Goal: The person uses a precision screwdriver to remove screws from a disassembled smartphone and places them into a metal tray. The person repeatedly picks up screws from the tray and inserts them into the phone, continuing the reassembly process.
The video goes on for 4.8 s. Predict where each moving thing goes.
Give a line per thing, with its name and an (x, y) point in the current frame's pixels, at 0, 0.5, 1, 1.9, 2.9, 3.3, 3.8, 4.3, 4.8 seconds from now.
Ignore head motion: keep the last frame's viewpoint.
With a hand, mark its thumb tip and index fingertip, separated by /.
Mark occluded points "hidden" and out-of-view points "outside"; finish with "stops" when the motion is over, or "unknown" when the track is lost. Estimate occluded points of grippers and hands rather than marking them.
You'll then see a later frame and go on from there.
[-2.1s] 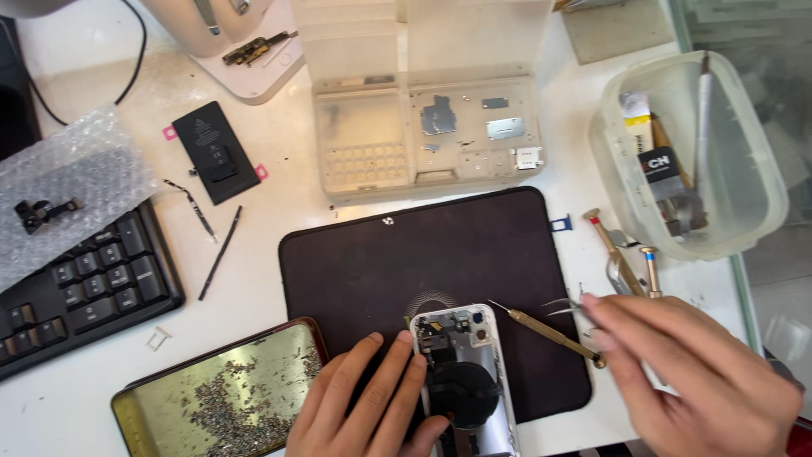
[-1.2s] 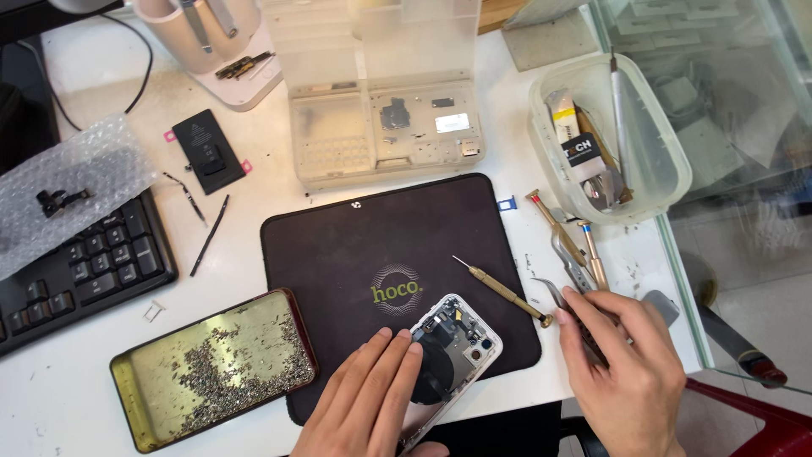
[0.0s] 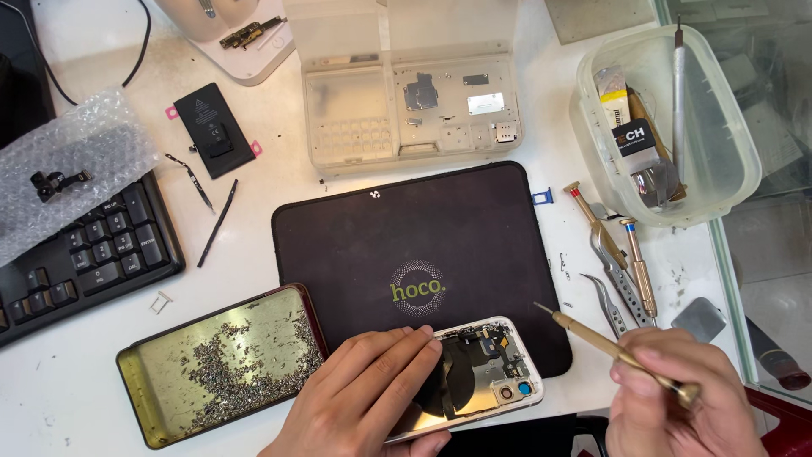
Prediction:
open white smartphone housing: (459, 377) (459, 378) (461, 378) (462, 379) (461, 375) (462, 373) (460, 374) (458, 373) (447, 349)
gold precision screwdriver: (614, 352) (549, 391) (525, 377) (516, 376) (526, 365) (571, 367) (559, 361) (584, 361) (546, 356)
left hand: (453, 428)/(426, 342) (453, 430)/(429, 345) (453, 429)/(431, 347) (455, 434)/(431, 353) (449, 430)/(431, 355) (441, 426)/(440, 356) (438, 426)/(439, 356) (440, 432)/(432, 353) (473, 406)/(449, 372)
right hand: (626, 369)/(642, 350) (561, 398)/(586, 392) (547, 410)/(543, 394) (535, 404)/(545, 389) (550, 430)/(545, 401) (600, 375)/(620, 356) (580, 367)/(597, 344) (604, 364)/(623, 329) (574, 351)/(568, 307)

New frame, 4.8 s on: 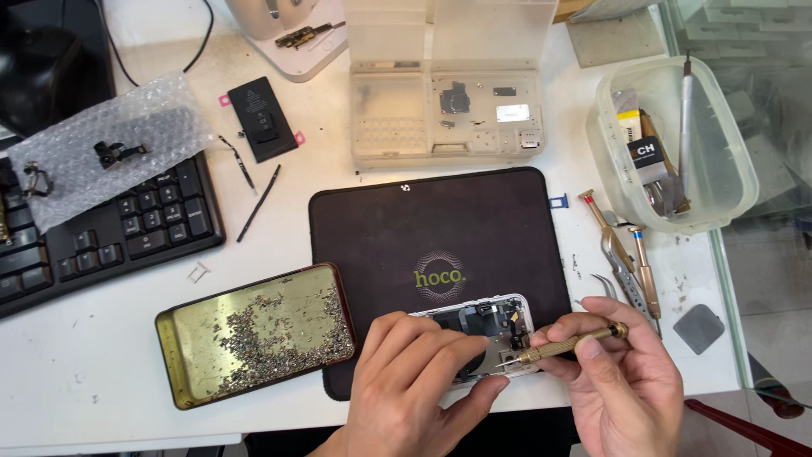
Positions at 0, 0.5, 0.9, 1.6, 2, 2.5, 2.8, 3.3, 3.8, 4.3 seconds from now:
open white smartphone housing: (467, 335) (424, 344) stops
gold precision screwdriver: (563, 345) (536, 338) (443, 273) (399, 276) (415, 282) (416, 290) (401, 294) (391, 318) stops
left hand: (498, 380)/(479, 344) (344, 395)/(336, 375) (236, 333)/(222, 321) (255, 342)/(241, 319) (265, 372)/(261, 345) (270, 384)/(258, 357) (272, 387)/(253, 365) (272, 394)/(254, 364) (273, 393)/(255, 353) (274, 393)/(257, 349)
right hand: (591, 341)/(586, 301) (556, 328)/(563, 295) (458, 257)/(459, 219) (405, 263)/(403, 226) (423, 266)/(419, 231) (425, 277)/(417, 238) (416, 278)/(403, 238) (399, 317)/(375, 291) (407, 318)/(386, 290) (403, 313)/(386, 283)

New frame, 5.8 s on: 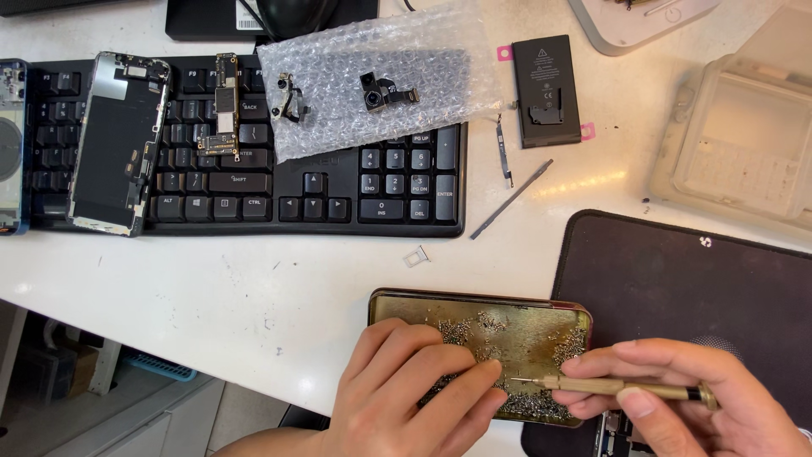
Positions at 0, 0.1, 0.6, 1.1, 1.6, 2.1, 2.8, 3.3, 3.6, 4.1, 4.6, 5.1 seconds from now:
open white smartphone housing: (619, 439) (619, 439) (619, 439) (619, 439) (619, 439) (619, 439) (619, 439) outside outside stops
gold precision screwdriver: (614, 387) (606, 399) (613, 409) (610, 416) (605, 414) (606, 411) outside outside outside outside outside outside
left hand: (496, 397)/(489, 370) (501, 400)/(493, 373) (500, 398)/(477, 389) (502, 398)/(476, 392) (501, 395)/(478, 388) (502, 398)/(482, 385) outside/(557, 415) outside outside outside outside outside
right hand: (637, 383)/(626, 338) (626, 400)/(609, 351) (632, 406)/(614, 362) (630, 425)/(603, 379) (624, 415)/(608, 370) (622, 412)/(612, 367) outside/(779, 451) outside outside outside outside outside

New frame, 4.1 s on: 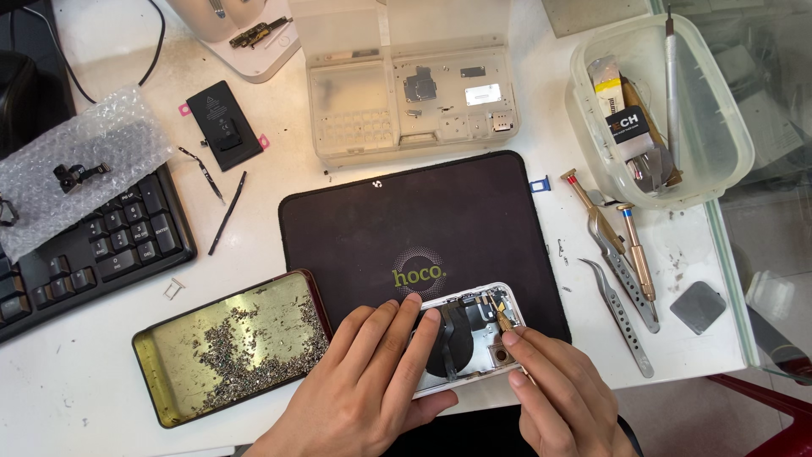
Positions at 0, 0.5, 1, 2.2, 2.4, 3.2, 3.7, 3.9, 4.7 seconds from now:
right hand: (524, 376)/(521, 365) (522, 375)/(518, 363) (516, 370)/(514, 360) (508, 367)/(502, 353) (509, 367)/(502, 352) (507, 359)/(509, 345) (506, 360)/(508, 342) (504, 359)/(507, 342) (517, 359)/(520, 344)

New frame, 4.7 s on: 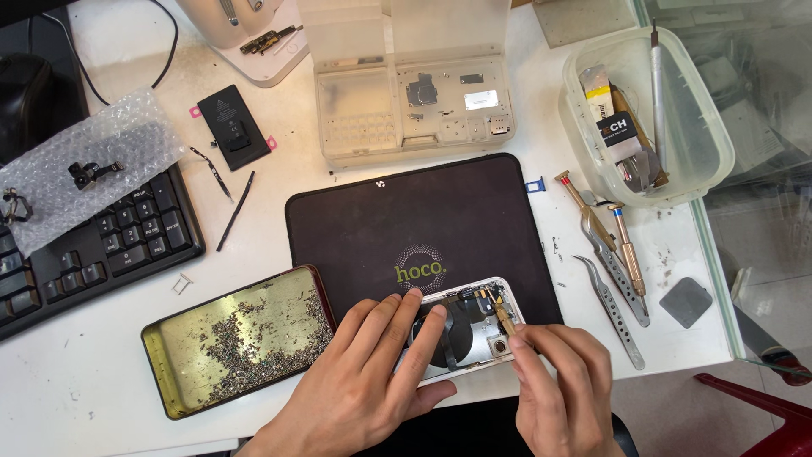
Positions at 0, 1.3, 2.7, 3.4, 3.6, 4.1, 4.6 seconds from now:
open white smartphone housing: (454, 333) (416, 336) stops
gold precision screwdriver: (510, 330) (477, 349) (403, 265) (395, 268) (395, 269) (394, 269) (393, 279)
left hand: (451, 388)/(434, 308) (306, 401)/(289, 386) (286, 361)/(271, 326) (294, 372)/(281, 337) (277, 367)/(261, 337) (288, 398)/(280, 351) (290, 396)/(276, 343)
right hand: (515, 353)/(518, 337) (497, 337)/(489, 305) (416, 258)/(404, 224) (408, 259)/(393, 227) (408, 260)/(392, 228) (409, 261)/(392, 228) (404, 265)/(389, 238)

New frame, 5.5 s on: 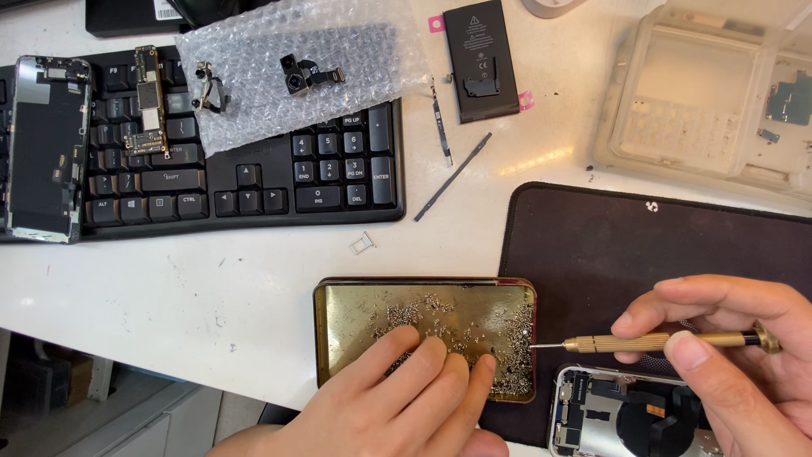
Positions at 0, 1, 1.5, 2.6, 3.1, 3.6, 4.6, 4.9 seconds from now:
gold precision screwdriver: (655, 343) (653, 340) (652, 345) (641, 353) (630, 355) (622, 358) (589, 365) (581, 368)
left hand: (495, 451)/(479, 368) (475, 445)/(463, 370) (477, 446)/(465, 371) (457, 449)/(444, 382) (466, 451)/(448, 371) (442, 438)/(418, 371) (445, 447)/(429, 378) (444, 448)/(428, 379)
right hand: (685, 334)/(674, 288) (682, 334)/(671, 287) (680, 336)/(668, 291) (670, 342)/(655, 298) (662, 343)/(645, 302) (653, 346)/(634, 306) (617, 356)/(598, 316) (604, 362)/(583, 318)

